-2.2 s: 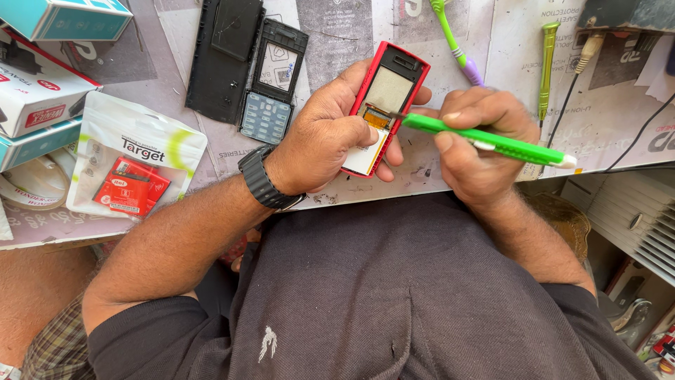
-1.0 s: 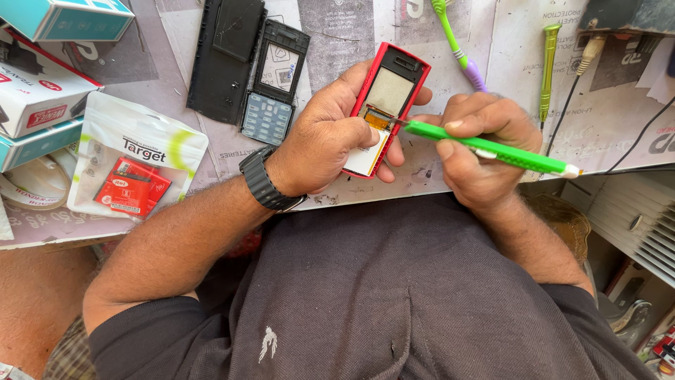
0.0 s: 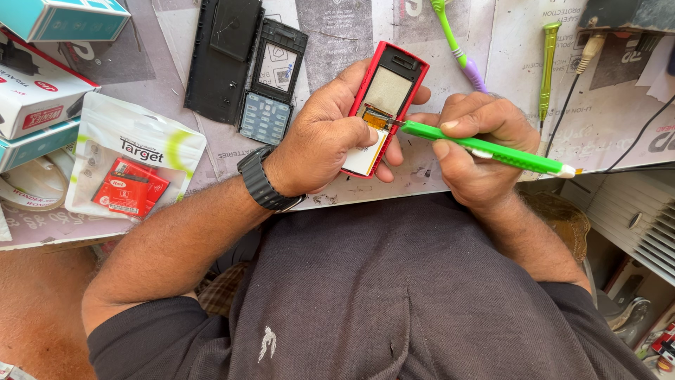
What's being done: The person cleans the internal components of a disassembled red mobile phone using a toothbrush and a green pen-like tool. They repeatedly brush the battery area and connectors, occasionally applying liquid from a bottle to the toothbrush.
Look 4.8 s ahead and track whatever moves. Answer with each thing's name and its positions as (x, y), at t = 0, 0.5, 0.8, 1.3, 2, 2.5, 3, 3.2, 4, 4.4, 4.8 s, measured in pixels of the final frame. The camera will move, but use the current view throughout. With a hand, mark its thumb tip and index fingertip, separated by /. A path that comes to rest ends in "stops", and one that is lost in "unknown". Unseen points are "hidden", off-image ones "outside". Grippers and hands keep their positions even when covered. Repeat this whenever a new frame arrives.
red mobile phone body: (382, 109) (381, 110) (384, 113) (390, 105) (390, 100) (402, 107) (404, 107) (405, 109) (389, 94) stops
green utility knife: (486, 149) (488, 148) (511, 149) (573, 63) stops
green and purple toothbrush: (457, 50) (457, 50) (457, 50) (457, 50) (471, 136) (447, 134) (456, 136) (458, 137) (482, 127) (458, 134) (442, 123)
left hand: (367, 136)/(406, 67) (366, 137)/(402, 69) (371, 135)/(406, 69) (380, 112)/(418, 58) (377, 130)/(414, 47) (384, 138)/(421, 51) (381, 139)/(423, 54) (383, 136)/(423, 57) (380, 137)/(407, 28) (388, 142)/(391, 14) (392, 141)/(399, 21)
right hand: (439, 136)/(452, 127) (441, 136)/(456, 128) (472, 131)/(503, 125) (622, 74)/(623, 56) (475, 159)/(478, 137) (449, 148)/(442, 130) (458, 147)/(450, 127) (463, 144)/(452, 125) (483, 144)/(496, 118) (468, 145)/(453, 121) (455, 132)/(432, 116)

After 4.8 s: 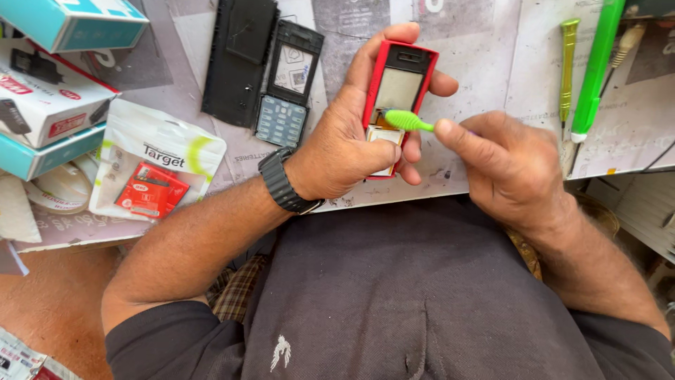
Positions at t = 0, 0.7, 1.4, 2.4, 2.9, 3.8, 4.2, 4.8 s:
red mobile phone body: (394, 109) (386, 115) (389, 115) (391, 114) (405, 118) (405, 124) (404, 120) (397, 120)
green utility knife: (597, 68) (597, 68) (597, 68) (597, 68) (612, 65) (604, 74) (535, 157) (559, 93)
green and purple toothbrush: (451, 133) (478, 102) (485, 101) (501, 102) (488, 55) stops
yellow-green metal screwdriver: (566, 75) (566, 75) (566, 75) (566, 75) (566, 75) (566, 75) (566, 75) (520, 50)
left hand: (396, 154)/(403, 35) (367, 107)/(405, 36) (361, 84)/(410, 38) (363, 79)/(414, 40) (384, 89)/(432, 65) (369, 156)/(433, 82) (377, 138)/(426, 82) (377, 140)/(414, 82)
right hand: (462, 144)/(436, 129) (470, 120)/(483, 90) (472, 116)/(485, 83) (496, 110)/(505, 87) (579, 104)/(611, 74) (603, 119)/(606, 105) (538, 179)/(542, 93) (499, 168)/(585, 62)

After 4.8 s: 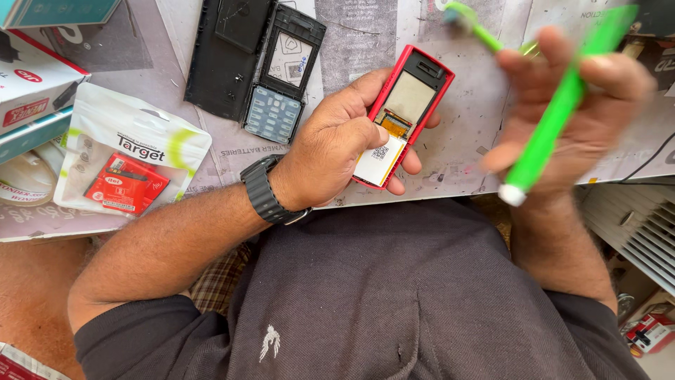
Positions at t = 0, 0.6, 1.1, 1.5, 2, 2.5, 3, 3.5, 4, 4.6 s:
red mobile phone body: (401, 117) (399, 110) stops
green utility knife: (566, 100) (470, 166) (501, 132) (487, 142) (492, 134) (493, 137) (487, 139) stops
yellow-green metal screwdriver: (529, 50) (600, 21) stops
left hand: (379, 137)/(420, 76) (380, 123)/(420, 72) stops
right hand: (502, 174)/(601, 72) (435, 168)/(449, 141) (461, 128)/(462, 104) (426, 136)/(447, 111) (430, 135)/(445, 115) (428, 134)/(446, 114) (425, 134)/(441, 117) (427, 129)/(444, 111) (423, 133)/(442, 114) (423, 134)/(441, 113)

